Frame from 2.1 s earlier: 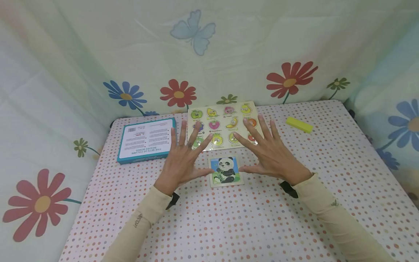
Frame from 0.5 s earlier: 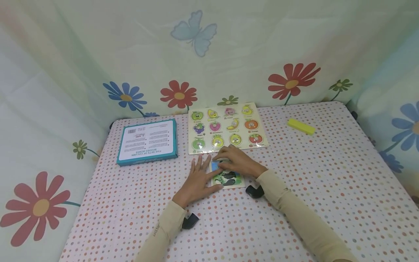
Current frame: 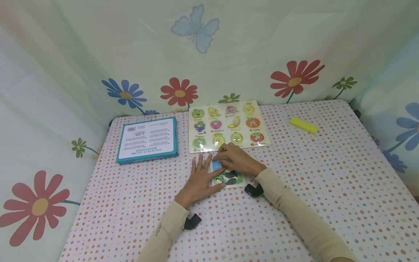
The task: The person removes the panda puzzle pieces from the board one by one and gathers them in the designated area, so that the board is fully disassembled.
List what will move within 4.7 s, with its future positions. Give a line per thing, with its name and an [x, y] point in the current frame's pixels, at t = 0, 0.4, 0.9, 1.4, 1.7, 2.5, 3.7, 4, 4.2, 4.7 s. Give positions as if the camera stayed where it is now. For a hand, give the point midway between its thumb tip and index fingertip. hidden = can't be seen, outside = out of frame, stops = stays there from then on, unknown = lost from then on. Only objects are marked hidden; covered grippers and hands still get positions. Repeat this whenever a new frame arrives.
blue sky corner puzzle piece: [216, 164] [216, 164] [216, 164] [216, 163] [217, 162] [233, 155] [252, 160] stops
right hand: [225, 161] [227, 159] [227, 159] [227, 160] [228, 160] [243, 152] [263, 155] [263, 153] [256, 151] [232, 162]

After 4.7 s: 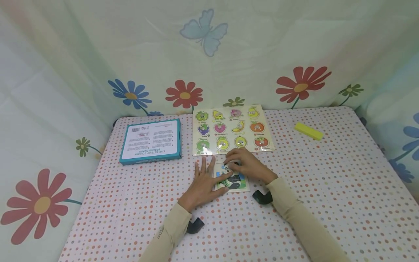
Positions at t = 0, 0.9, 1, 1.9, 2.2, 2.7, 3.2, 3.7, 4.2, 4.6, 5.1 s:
panda eyes puzzle piece: [227, 167] [227, 168] [228, 168] [229, 166] [229, 165] [229, 165] [234, 161] [255, 157] [268, 158] [272, 160] [272, 160]
right hand: [235, 165] [234, 168] [235, 168] [239, 166] [239, 165] [239, 165] [245, 160] [265, 156] [279, 157] [282, 159] [283, 161]

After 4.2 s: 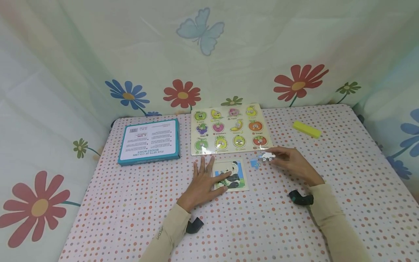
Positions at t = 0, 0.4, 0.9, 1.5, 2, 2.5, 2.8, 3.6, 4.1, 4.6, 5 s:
right hand: [277, 156] [281, 158] [281, 159] [280, 160] [280, 160] [273, 152] [253, 159] [244, 169] [243, 169] [243, 169] [245, 164]

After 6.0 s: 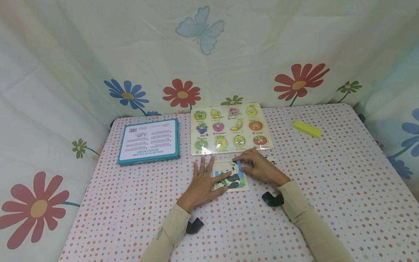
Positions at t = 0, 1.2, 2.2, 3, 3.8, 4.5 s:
panda ear corner puzzle piece: [237, 165] [260, 154] [284, 158] stops
right hand: [246, 165] [271, 153] [295, 157] [293, 152] [228, 171] [227, 173]

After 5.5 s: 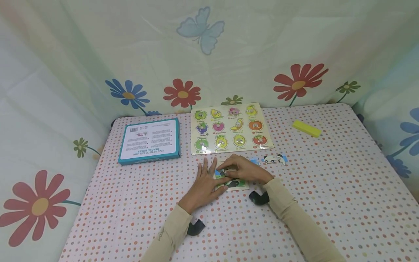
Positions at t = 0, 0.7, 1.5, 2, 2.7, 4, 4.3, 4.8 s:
blue and green bamboo puzzle piece: [220, 173] [225, 166] [257, 163] [260, 172] [259, 173] hidden hidden hidden
right hand: [230, 172] [236, 163] [269, 161] [271, 171] [269, 170] [248, 163] [240, 166] [238, 164]

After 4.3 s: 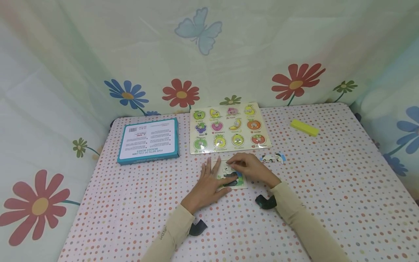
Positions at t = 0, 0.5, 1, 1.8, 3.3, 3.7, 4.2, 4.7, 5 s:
panda chest puzzle piece: [228, 172] [227, 170] [227, 169] [228, 169] [227, 168] [235, 159] [253, 159] [268, 165] [271, 168]
right hand: [239, 165] [237, 163] [237, 163] [238, 162] [237, 163] [246, 155] [264, 155] [280, 162] [282, 164]

